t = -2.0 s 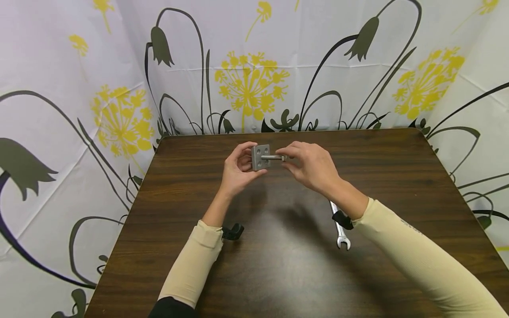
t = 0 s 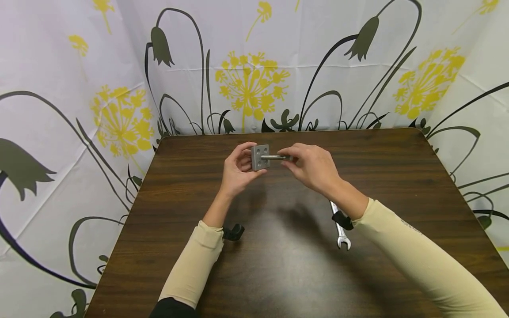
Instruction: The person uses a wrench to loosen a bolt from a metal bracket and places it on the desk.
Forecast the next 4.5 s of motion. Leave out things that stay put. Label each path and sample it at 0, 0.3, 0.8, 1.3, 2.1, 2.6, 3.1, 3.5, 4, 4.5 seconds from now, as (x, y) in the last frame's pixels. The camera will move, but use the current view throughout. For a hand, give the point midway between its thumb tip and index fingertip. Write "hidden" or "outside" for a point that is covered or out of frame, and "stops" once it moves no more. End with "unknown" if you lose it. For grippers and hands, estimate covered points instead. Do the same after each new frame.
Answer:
square metal bracket with five holes: (261, 157) (260, 156) (261, 156) (259, 156) (259, 155) (262, 167) (273, 197) (275, 201) stops
steel bolt: (275, 157) (274, 157) (275, 157) (274, 155) (284, 164) (300, 173) (304, 198) stops
left hand: (251, 158) (251, 158) (251, 157) (250, 156) (249, 157) (252, 169) (262, 196) (263, 201) stops
right hand: (269, 158) (270, 157) (270, 158) (270, 156) (279, 162) (293, 177) (299, 204) (298, 208) stops

